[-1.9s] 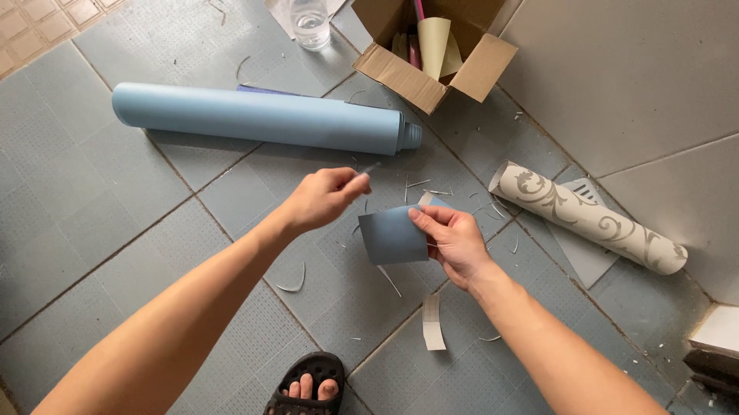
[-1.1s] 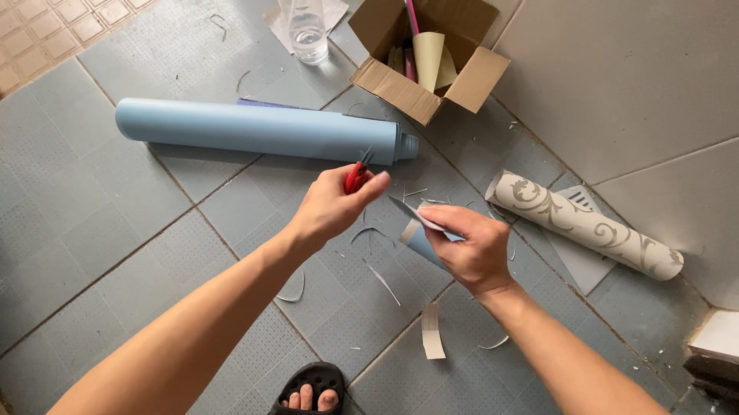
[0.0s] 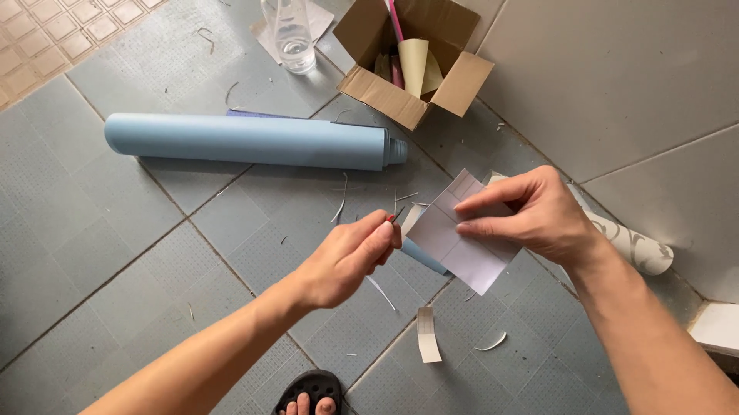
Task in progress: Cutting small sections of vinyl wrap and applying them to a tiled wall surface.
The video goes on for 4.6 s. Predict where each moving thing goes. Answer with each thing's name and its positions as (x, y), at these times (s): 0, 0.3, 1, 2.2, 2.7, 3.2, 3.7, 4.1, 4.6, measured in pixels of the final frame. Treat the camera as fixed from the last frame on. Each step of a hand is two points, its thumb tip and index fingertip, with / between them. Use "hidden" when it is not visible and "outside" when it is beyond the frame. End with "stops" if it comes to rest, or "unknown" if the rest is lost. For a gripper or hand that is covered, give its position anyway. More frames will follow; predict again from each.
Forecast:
blue vinyl square with white backing: (464, 232) (466, 226) (467, 226) (464, 231) (459, 236) (450, 245) (448, 245) (448, 245) (466, 266)
left hand: (391, 220)/(391, 253) (400, 241)/(392, 264) (406, 236)/(392, 259) (407, 231)/(395, 257) (405, 232)/(394, 257) (402, 236)/(391, 257) (403, 234)/(394, 255) (395, 218)/(394, 239) (426, 241)/(408, 227)
right hand: (463, 232)/(458, 208) (465, 229)/(460, 204) (465, 226)/(461, 203) (458, 232)/(452, 207) (452, 238)/(441, 212) (443, 245)/(433, 221) (443, 246)/(433, 223) (443, 245)/(433, 223) (456, 264)/(442, 241)

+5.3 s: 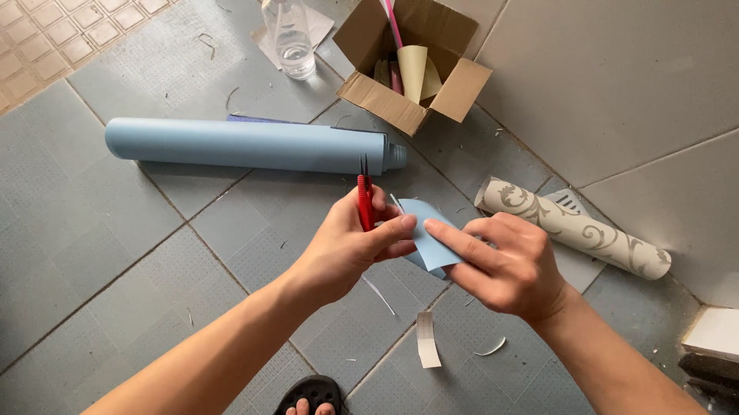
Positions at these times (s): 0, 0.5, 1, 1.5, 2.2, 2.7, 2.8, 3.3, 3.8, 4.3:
red thread snips: (365, 198) (387, 208) (400, 236) (374, 226) (400, 255) (398, 253) (397, 251) (399, 244) stops
blue vinyl square with white backing: (432, 234) (462, 260) (461, 241) (461, 231) (475, 222) (474, 217) (474, 218) (468, 221) stops
left hand: (413, 216)/(393, 210) (427, 250)/(391, 228) (403, 252)/(392, 284) (420, 248)/(380, 247) (414, 266)/(390, 285) (408, 261)/(388, 284) (407, 260)/(387, 282) (408, 254)/(387, 278) (409, 250)/(385, 276) (410, 249)/(386, 273)
right hand: (438, 244)/(454, 264) (437, 261)/(436, 228) (446, 236)/(448, 232) (449, 230)/(448, 213) (467, 224)/(469, 199) (466, 221)/(477, 200) (466, 221)/(474, 200) (461, 224)/(466, 201) stops

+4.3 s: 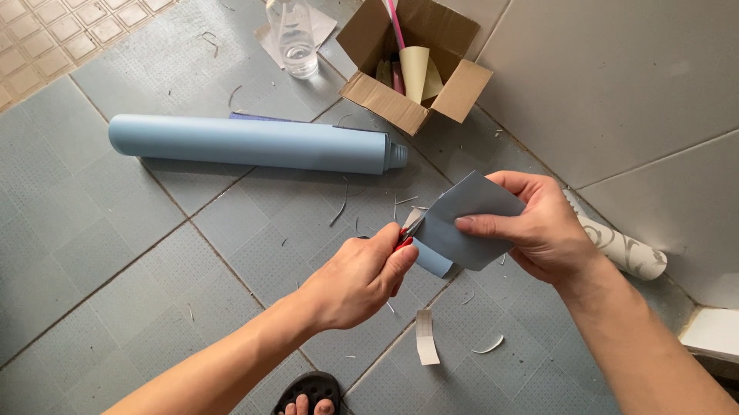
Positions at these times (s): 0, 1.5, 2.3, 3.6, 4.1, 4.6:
red thread snips: (404, 239) (411, 229) (413, 227) (357, 216) (386, 177) (407, 162)
blue vinyl square with white backing: (469, 221) (463, 229) (458, 233) (406, 233) (444, 200) (478, 173)
left hand: (413, 247)/(389, 271) (418, 239)/(405, 260) (418, 236)/(405, 257) (384, 224)/(377, 233) (420, 187)/(415, 199) (438, 179)/(416, 181)
right hand: (462, 224)/(465, 201) (452, 235)/(454, 209) (448, 238)/(450, 212) (428, 239)/(439, 194) (456, 226)/(457, 180) (521, 223)/(528, 114)

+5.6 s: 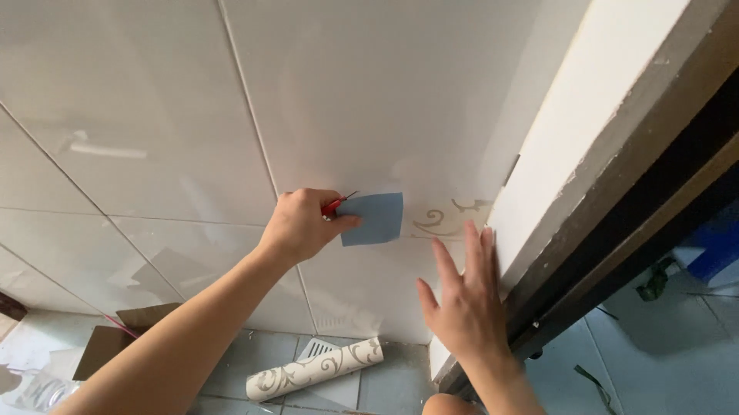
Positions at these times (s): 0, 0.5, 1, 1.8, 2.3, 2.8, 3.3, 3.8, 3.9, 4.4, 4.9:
red thread snips: (334, 206) (327, 206) (327, 198) (381, 197) (340, 224) (315, 230) (317, 230) (314, 230) (314, 230) (313, 218) (365, 210)
blue vinyl square with white backing: (372, 219) (370, 210) (374, 205) (385, 212) (369, 217) (370, 211) (368, 212) (364, 214) (365, 214) (373, 213) (388, 213)
left hand: (353, 219)/(323, 228) (353, 209)/(329, 224) (352, 195)/(334, 176) (324, 205)/(347, 205) (334, 223)/(337, 203) (343, 218)/(328, 242) (347, 220)/(330, 247) (341, 220)/(324, 244) (341, 219)/(325, 244) (342, 209)/(334, 203) (336, 208)/(354, 209)
right hand: (420, 280)/(436, 242) (378, 317)/(376, 249) (367, 293)/(378, 228) (373, 295)/(385, 236) (349, 301)/(378, 239) (336, 268)/(373, 212) (350, 284)/(376, 236) (355, 288)/(372, 236) (355, 289)/(373, 236) (354, 293)/(381, 234) (362, 287)/(382, 234)

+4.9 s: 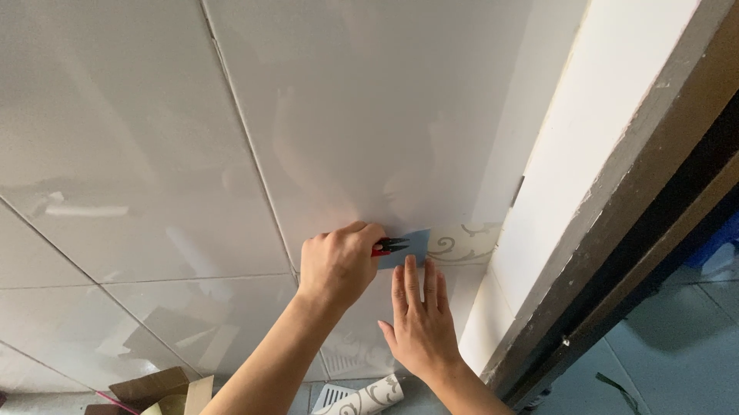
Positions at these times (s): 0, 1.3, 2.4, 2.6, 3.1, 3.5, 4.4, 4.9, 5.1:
red thread snips: (382, 247) (350, 264) outside outside outside outside outside outside outside
blue vinyl square with white backing: (402, 248) (389, 243) outside outside outside outside outside outside outside
left hand: (354, 246)/(372, 246) (373, 259)/(365, 292) outside outside outside outside outside outside outside
right hand: (379, 321)/(398, 268) (424, 261)/(437, 232) outside outside outside outside outside outside outside

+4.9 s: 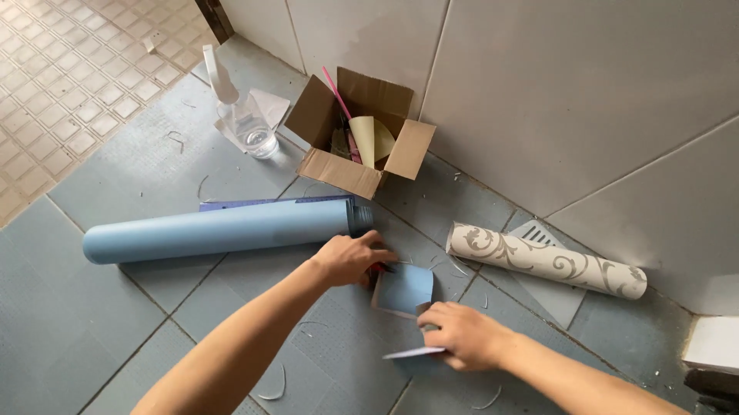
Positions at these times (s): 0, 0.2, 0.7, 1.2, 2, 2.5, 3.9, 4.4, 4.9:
red thread snips: (378, 267) (379, 269) (371, 182) (335, 342) (378, 285) (406, 233) (325, 322) (228, 239) (309, 263)
blue vinyl square with white backing: (416, 359) (415, 255) (465, 203) (457, 226) (502, 262) (478, 278) (399, 246) (358, 259) (366, 284)
blue vinyl roll: (227, 231) (227, 231) (227, 231) (227, 231) (227, 231) (227, 231) (232, 353) (114, 290) (101, 277)
floral patterned vinyl roll: (546, 261) (546, 261) (546, 261) (546, 261) (536, 294) (499, 338) stops
white backing paper strip: (425, 314) (430, 350) stops
left hand: (369, 283)/(393, 255) (372, 275)/(376, 263) (375, 202)/(371, 173) (343, 357)/(342, 335) (372, 279)/(364, 279) (413, 242)/(409, 232) (307, 367)/(318, 310) (265, 246)/(246, 226) (328, 261)/(340, 265)
right hand: (436, 356)/(433, 347) (435, 263)/(436, 267) (483, 208)/(470, 193) (483, 254)/(459, 233) (516, 294)/(498, 268) (509, 298)/(488, 276) (421, 266)/(419, 254) (377, 278)/(376, 261) (419, 234)/(374, 236)

